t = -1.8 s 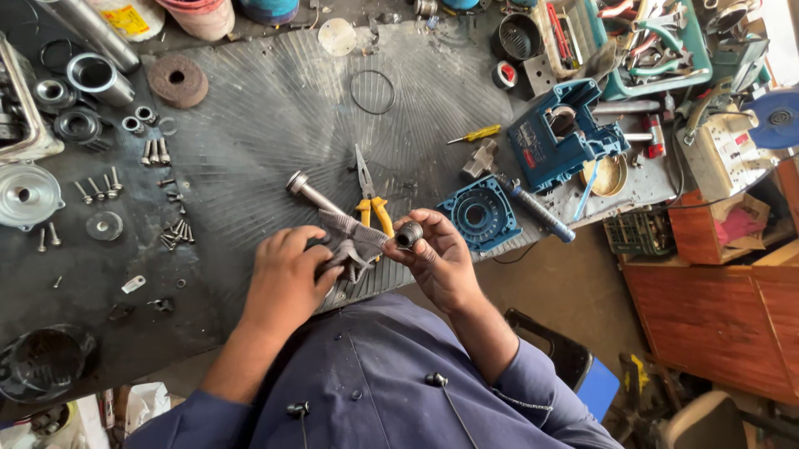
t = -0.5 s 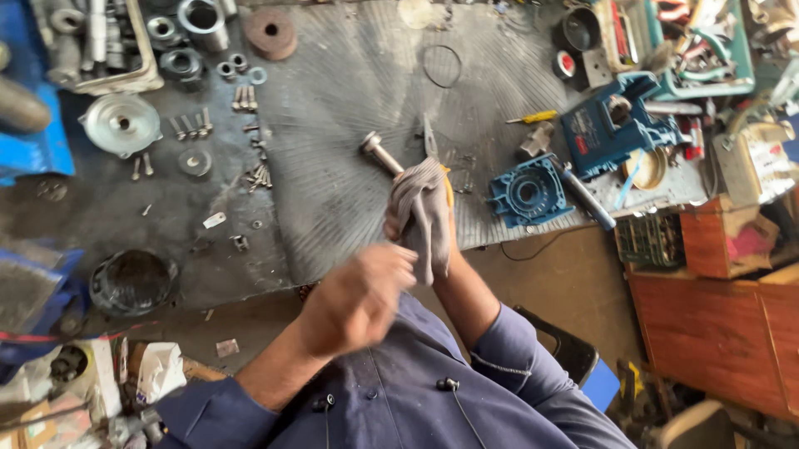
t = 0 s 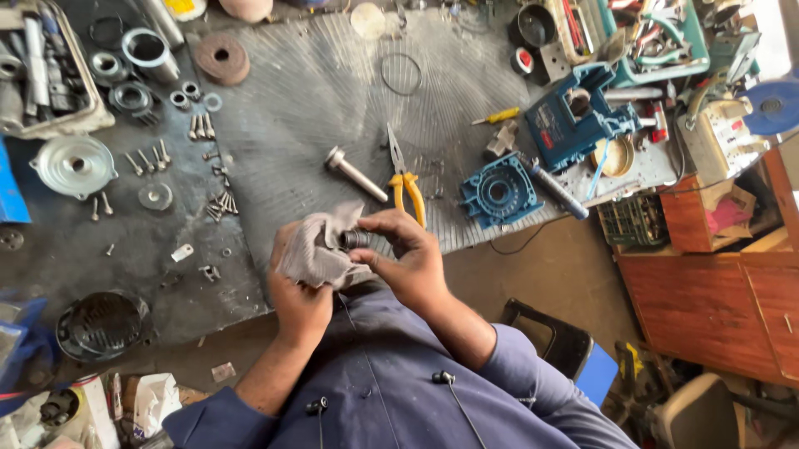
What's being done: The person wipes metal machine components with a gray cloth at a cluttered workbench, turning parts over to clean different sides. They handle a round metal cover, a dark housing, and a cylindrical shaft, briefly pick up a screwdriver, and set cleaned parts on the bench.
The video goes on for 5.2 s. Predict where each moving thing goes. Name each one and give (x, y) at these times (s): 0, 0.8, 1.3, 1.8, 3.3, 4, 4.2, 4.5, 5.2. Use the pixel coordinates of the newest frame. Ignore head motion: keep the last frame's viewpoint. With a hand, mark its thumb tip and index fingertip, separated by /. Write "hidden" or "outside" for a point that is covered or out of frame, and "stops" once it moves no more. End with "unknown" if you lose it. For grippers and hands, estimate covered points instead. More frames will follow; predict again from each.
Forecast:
gray cloth: (317, 249) (388, 234) (389, 245) (359, 239) (362, 237) (388, 233) (387, 232) (385, 219) (378, 210)
yellow screwdriver: (497, 117) (497, 117) (497, 117) (487, 122) hidden hidden hidden (394, 212) (376, 216)
left hand: (338, 257)/(321, 227) (379, 255)/(379, 230) (389, 253)/(376, 234) (352, 243)/(343, 223) (355, 236)/(344, 224) (374, 248)/(362, 226) (359, 251)/(365, 236) (378, 233)/(378, 225) (376, 229)/(372, 227)
right hand: (353, 257)/(359, 224) (407, 238)/(400, 216) (394, 249)/(404, 234) (502, 121)/(485, 109) (381, 238)/(372, 222) (393, 224)/(375, 217) (388, 218)/(374, 218) (388, 209)/(370, 209) (382, 209)/(365, 207)

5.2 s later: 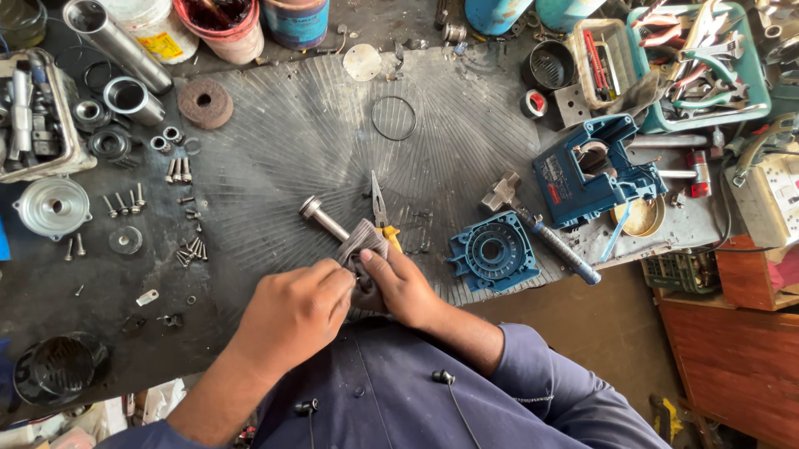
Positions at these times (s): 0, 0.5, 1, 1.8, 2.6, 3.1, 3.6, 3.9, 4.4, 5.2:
gray cloth: (363, 256) (359, 261) (368, 276) (325, 274) (309, 267) (332, 279) (337, 266) (348, 260) (344, 255) (325, 294)
short dark metal cylinder: hidden hidden hidden hidden (369, 257) hidden hidden hidden hidden (319, 277)
yellow screwdriver: (335, 283) (329, 281) (301, 264) (288, 265) (249, 254) hidden hidden hidden hidden hidden
left hand: (347, 286)/(342, 285) (343, 275)/(333, 271) (315, 272)/(326, 250) (316, 272)/(295, 267) (275, 263)/(287, 254) (336, 294)/(315, 277) (327, 265)/(330, 252) (333, 271)/(327, 260) (324, 269)/(320, 245) (302, 256)/(311, 267)
right hand: (367, 256)/(351, 251) (363, 262)/(354, 251) (381, 269)/(358, 259) (354, 301)/(351, 286) (367, 275)/(366, 244) (358, 282)/(346, 272) (351, 294)/(346, 274) (350, 255)/(345, 255) (347, 264)/(332, 252) (314, 301)/(325, 284)

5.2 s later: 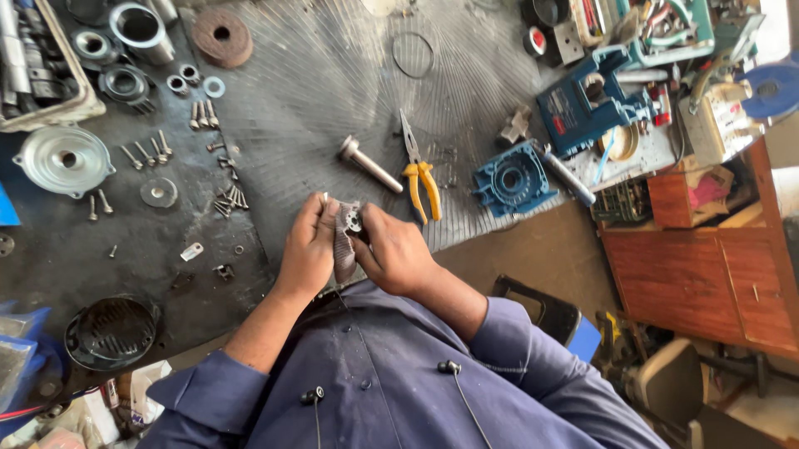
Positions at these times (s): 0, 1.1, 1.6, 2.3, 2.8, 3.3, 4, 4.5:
gray cloth: (345, 243) (358, 242) (349, 213) (337, 221) stops
short dark metal cylinder: (353, 221) (363, 232) (384, 208) hidden hidden hidden (169, 112) (169, 112)
left hand: (336, 201)/(341, 212) (356, 195)/(351, 216) (360, 207)/(361, 190) (305, 173)/(286, 163) (169, 121)/(161, 112) (343, 244)/(351, 222) (327, 232)/(322, 204) (300, 206)/(296, 198)
right hand: (351, 244)/(361, 226) (357, 245)/(364, 221) (382, 227)/(387, 193) (367, 227)/(368, 214) (372, 233)/(369, 220) (416, 187)/(408, 162) outside outside

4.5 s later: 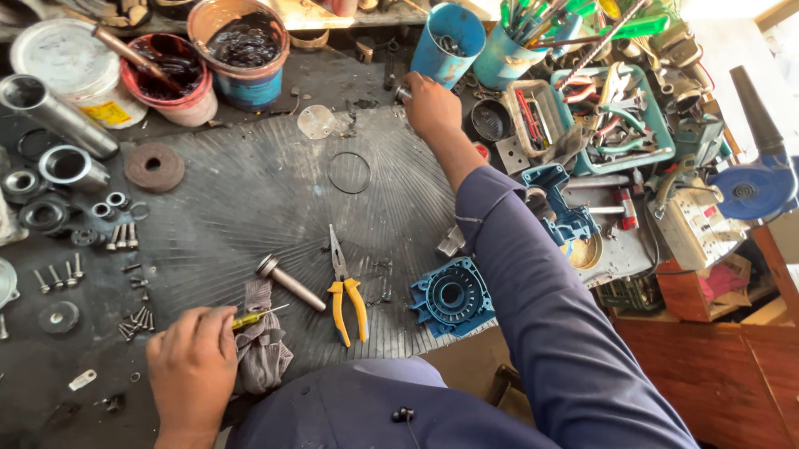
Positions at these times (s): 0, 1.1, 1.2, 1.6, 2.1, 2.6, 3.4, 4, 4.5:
gray cloth: (260, 342) (270, 347) (324, 371) (253, 363) (238, 318) (307, 385) (311, 393) (308, 402) (299, 407)
yellow screwdriver: (253, 318) (263, 297) stops
dark connecting rod: hidden hidden (293, 330) (247, 317) stops
small steel pin: hidden (318, 279) (298, 325) (305, 332) (297, 366) hidden hidden hidden hidden
left hand: (230, 318)/(228, 310) (280, 349)/(263, 298) (308, 357)/(289, 314) (260, 359)/(220, 331) (247, 343)/(235, 342) (306, 362)/(319, 354) (303, 360)/(308, 351) (300, 365)/(299, 367) (293, 370)/(305, 359)
right hand: (395, 92)/(398, 70) (345, 277)/(341, 276) (324, 324)/(318, 316) (326, 334)/(322, 324) (319, 362)/(316, 352) (320, 372)/(341, 350) (319, 368)/(322, 360) (322, 376)/(329, 372) (304, 371)/(312, 352)

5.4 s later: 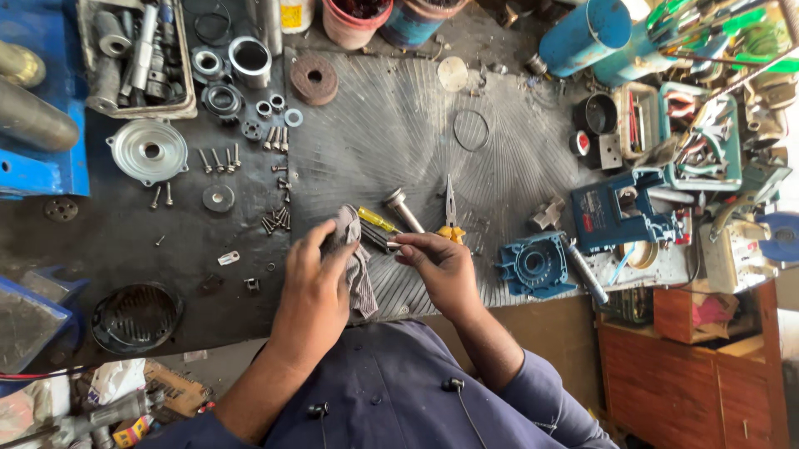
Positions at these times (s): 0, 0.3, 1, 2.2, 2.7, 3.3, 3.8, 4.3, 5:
gray cloth: (353, 259) (349, 257) (349, 257) (432, 306) (430, 282) (380, 249) (443, 263) (441, 289) (424, 310)
flanged steel shaft: (406, 212) (406, 212) (406, 212) hidden (456, 294) (438, 248) (431, 261) (437, 276) (444, 296)
small steel pin: (395, 244) (369, 263) (261, 175) stops
left hand: (345, 276)/(353, 241) (365, 267)/(363, 252) (315, 239)/(307, 239) (439, 300)/(434, 283) (453, 288)/(422, 262) (350, 238)/(381, 209) (433, 257)/(427, 212) (450, 314)/(444, 258) (436, 321)/(432, 310)
right hand: (403, 250)/(396, 239) (376, 263)/(379, 253) (425, 245)/(434, 227) (426, 306)/(433, 330) (434, 307)/(441, 302) (440, 265)/(418, 260) (444, 315)/(462, 283) (445, 282)/(454, 261) (439, 318)/(439, 282)

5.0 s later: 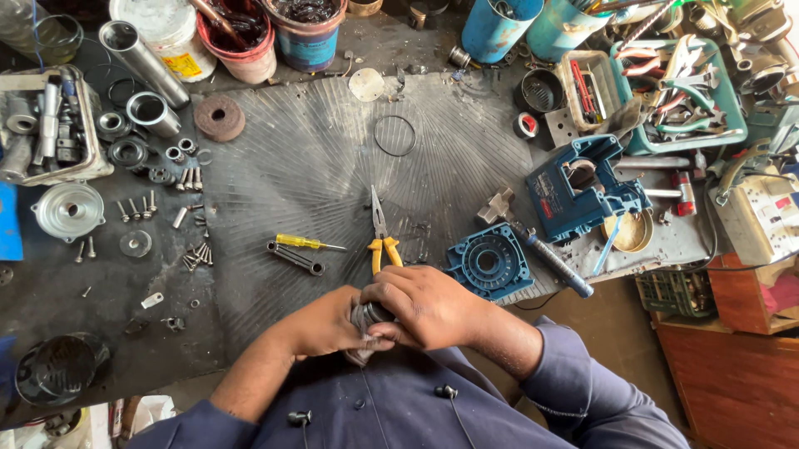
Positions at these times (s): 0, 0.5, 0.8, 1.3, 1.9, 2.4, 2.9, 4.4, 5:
gray cloth: (366, 331) (346, 318) (314, 295) (290, 308) (340, 368) outside outside outside outside
flanged steel shaft: (375, 312) (366, 294) (357, 300) (387, 277) (380, 317) (368, 422) outside outside outside
left hand: (389, 341)/(387, 330) (329, 337)/(341, 287) (324, 286)/(315, 267) (263, 296)/(276, 292) (306, 401)/(296, 396) outside outside outside outside
right hand: (373, 337)/(370, 298) (380, 289)/(373, 277) (386, 287)/(371, 307) (403, 286)/(394, 305) (361, 363)/(367, 348) outside outside outside outside

